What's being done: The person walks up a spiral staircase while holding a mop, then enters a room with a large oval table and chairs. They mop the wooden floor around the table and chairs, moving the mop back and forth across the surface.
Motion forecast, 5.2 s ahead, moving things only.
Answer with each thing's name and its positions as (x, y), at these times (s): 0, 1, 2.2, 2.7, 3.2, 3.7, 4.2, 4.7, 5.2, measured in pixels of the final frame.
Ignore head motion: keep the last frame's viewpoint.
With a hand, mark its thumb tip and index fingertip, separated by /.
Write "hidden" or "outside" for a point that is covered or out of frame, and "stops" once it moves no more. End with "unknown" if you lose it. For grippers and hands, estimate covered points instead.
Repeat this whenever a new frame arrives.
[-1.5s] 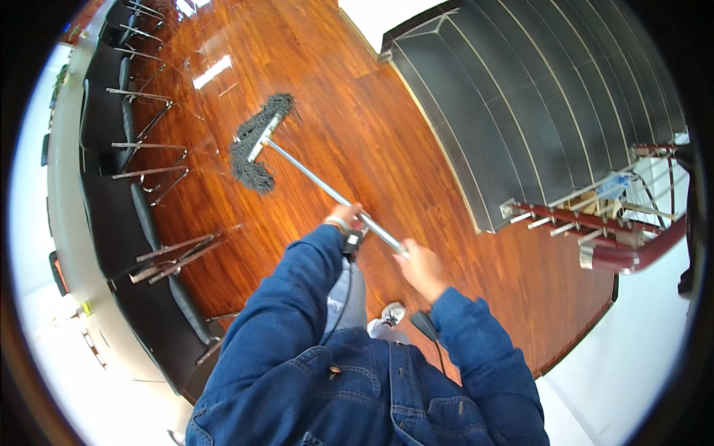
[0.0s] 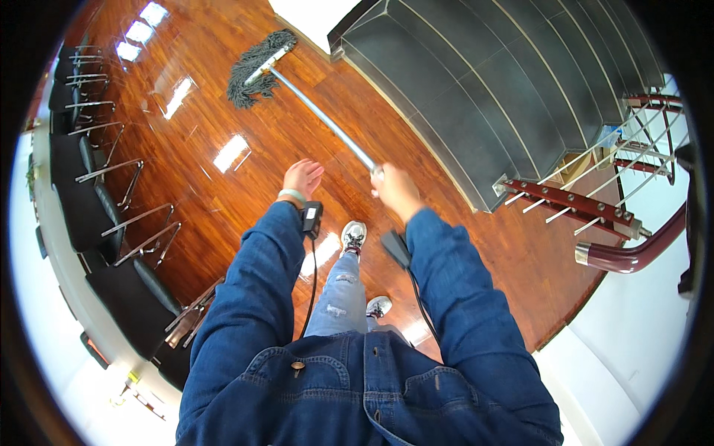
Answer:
grey string mop with metal handle: (301, 98) (504, 316) (419, 361) (486, 371) (416, 390) (341, 401) (409, 408) (393, 414) (321, 430)
left hand: (307, 164)/(311, 161) (520, 318)/(520, 323) (410, 340)/(413, 335) (520, 365)/(520, 367) (460, 367)/(458, 372) (373, 374)/(374, 376) (454, 389)/(455, 391) (439, 395)/(441, 397) (338, 409)/(341, 410)
right hand: (375, 179)/(380, 180) (551, 396)/(555, 391) (471, 375)/(474, 369) (540, 414)/(541, 415) (499, 420)/(500, 421) (415, 423)/(419, 422) (481, 434)/(483, 434) (466, 442)/(466, 443) outside

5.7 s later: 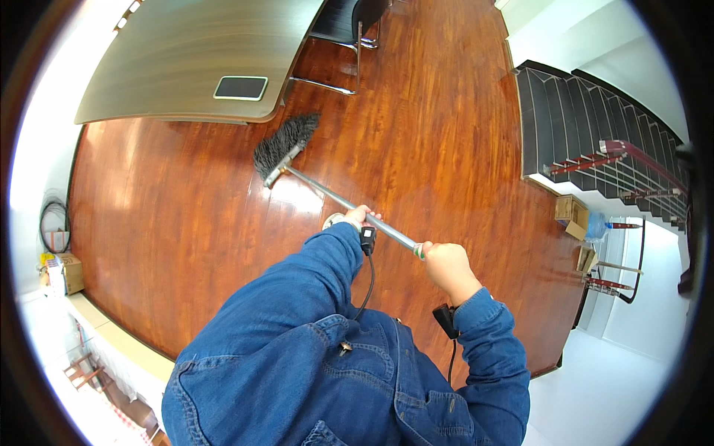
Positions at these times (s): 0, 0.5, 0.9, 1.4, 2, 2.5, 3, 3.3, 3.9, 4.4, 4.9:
grey string mop with metal handle: (324, 191) (285, 263) (203, 238) (115, 212) (75, 180) (63, 162) (70, 140) (77, 118) (92, 76) (107, 43) (129, 12)
left hand: (367, 210)/(368, 213) (333, 257)/(338, 258) (257, 225)/(261, 227) (150, 200)/(156, 197) (78, 191)/(82, 184) (62, 166)/(64, 163) (79, 145)/(80, 144) (84, 129)/(86, 127) (98, 83)/(100, 82) (110, 51)/(113, 51) (128, 22)/(130, 23)
right hand: (427, 254)/(430, 257) (381, 310)/(384, 310) (255, 267)/(265, 265) (141, 208)/(146, 204) (75, 193)/(77, 192) (58, 170)/(59, 170) (68, 152)/(68, 151) (74, 134)/(75, 133) (87, 85)/(87, 84) (100, 50)/(100, 49) (122, 18)/(122, 18)

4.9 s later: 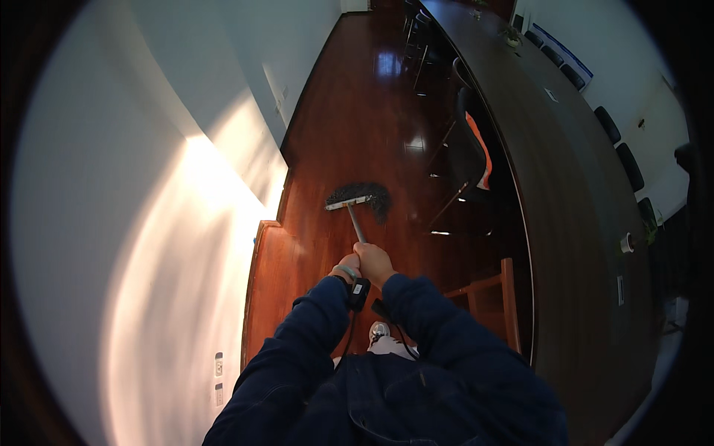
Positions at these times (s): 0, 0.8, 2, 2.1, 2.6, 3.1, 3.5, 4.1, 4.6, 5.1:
grey string mop with metal handle: (356, 224) (337, 96) (337, 28) (338, 25) (343, 11) (340, 1) outside outside outside outside
left hand: (365, 259)/(366, 261) (342, 116)/(348, 120) (339, 43)/(342, 42) (340, 37)/(342, 37) (344, 19)/(346, 19) (345, 7)/(347, 7) outside outside outside outside
right hand: (358, 256)/(360, 256) (337, 105)/(339, 104) (335, 27)/(335, 27) (336, 24)/(336, 24) (340, 13)/(340, 13) (341, 2)/(341, 2) outside outside outside outside

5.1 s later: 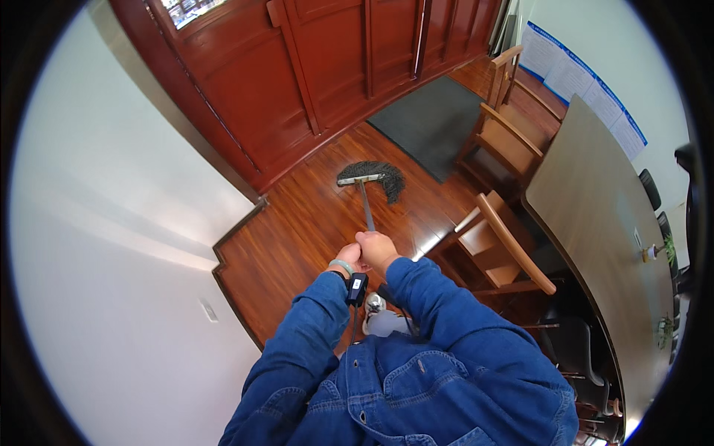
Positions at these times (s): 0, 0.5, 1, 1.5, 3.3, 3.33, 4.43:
grey string mop with metal handle: (367, 207) (361, 141) (363, 144) (384, 191) (400, 225) (399, 229) (336, 174)
left hand: (365, 237)/(371, 241) (344, 185)/(349, 189) (381, 180)/(379, 184) (384, 258)/(384, 257) (388, 269)/(384, 272) (387, 275)/(384, 277) (362, 201)/(361, 203)
right hand: (363, 251)/(364, 243) (365, 171)/(364, 171) (370, 180)/(376, 181) (357, 256)/(371, 249) (343, 289)/(363, 288) (340, 299)/(360, 297) (368, 207)/(371, 204)

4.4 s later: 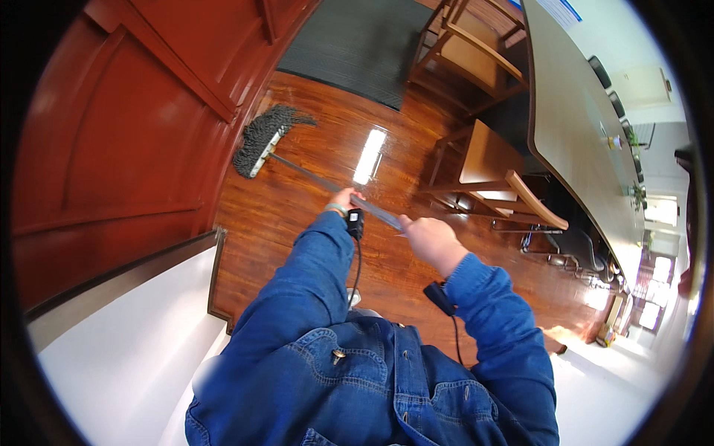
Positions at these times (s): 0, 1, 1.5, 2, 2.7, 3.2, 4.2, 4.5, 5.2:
grey string mop with metal handle: (318, 180) (432, 253) (345, 265) (327, 295) (425, 286) (325, 355) (436, 334) (397, 354) (390, 343)
left hand: (351, 186)/(352, 190) (482, 243)/(482, 243) (397, 237)/(397, 236) (368, 278)/(366, 276) (484, 259)/(483, 256) (352, 315)/(355, 311) (483, 293)/(484, 293) (439, 314)/(439, 315) (431, 306)/(429, 306)
right hand: (416, 234)/(411, 222) (549, 278)/(543, 270) (470, 278)/(463, 268) (435, 315)/(427, 305) (545, 298)/(537, 293) (403, 348)/(401, 336) (530, 320)/(522, 316) (482, 342)/(477, 337) (478, 329)/(471, 323)

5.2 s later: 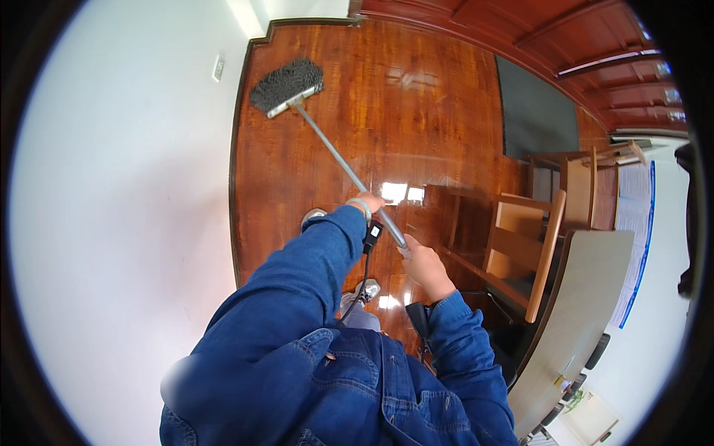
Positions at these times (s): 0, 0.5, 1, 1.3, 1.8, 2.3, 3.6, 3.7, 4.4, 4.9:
grey string mop with metal handle: (331, 151) (429, 282) (381, 272) (302, 236) (292, 266) (387, 329) (211, 285) (207, 287) (225, 296) (214, 303)
wooden chair without armrests: (515, 245) (515, 245) (515, 245) (515, 245) (515, 245) (515, 245) (515, 245) (515, 245) (511, 235) (477, 217)
left hand: (381, 203)/(376, 204) (459, 291)/(460, 293) (429, 261)/(431, 262) (351, 217)/(355, 224) (338, 257)/(339, 259) (430, 317)/(432, 316) (204, 280)/(210, 268) (214, 269)/(207, 264) (196, 286)/(200, 282) (187, 293)/(191, 293)
right hand: (404, 251)/(406, 239) (508, 373)/(508, 367) (484, 353)/(488, 353) (407, 309)/(411, 308) (388, 349)/(389, 344) (472, 404)/(473, 402) (445, 276)/(446, 270) (480, 259)/(480, 257) (523, 250)/(528, 249) (495, 189)/(501, 191)

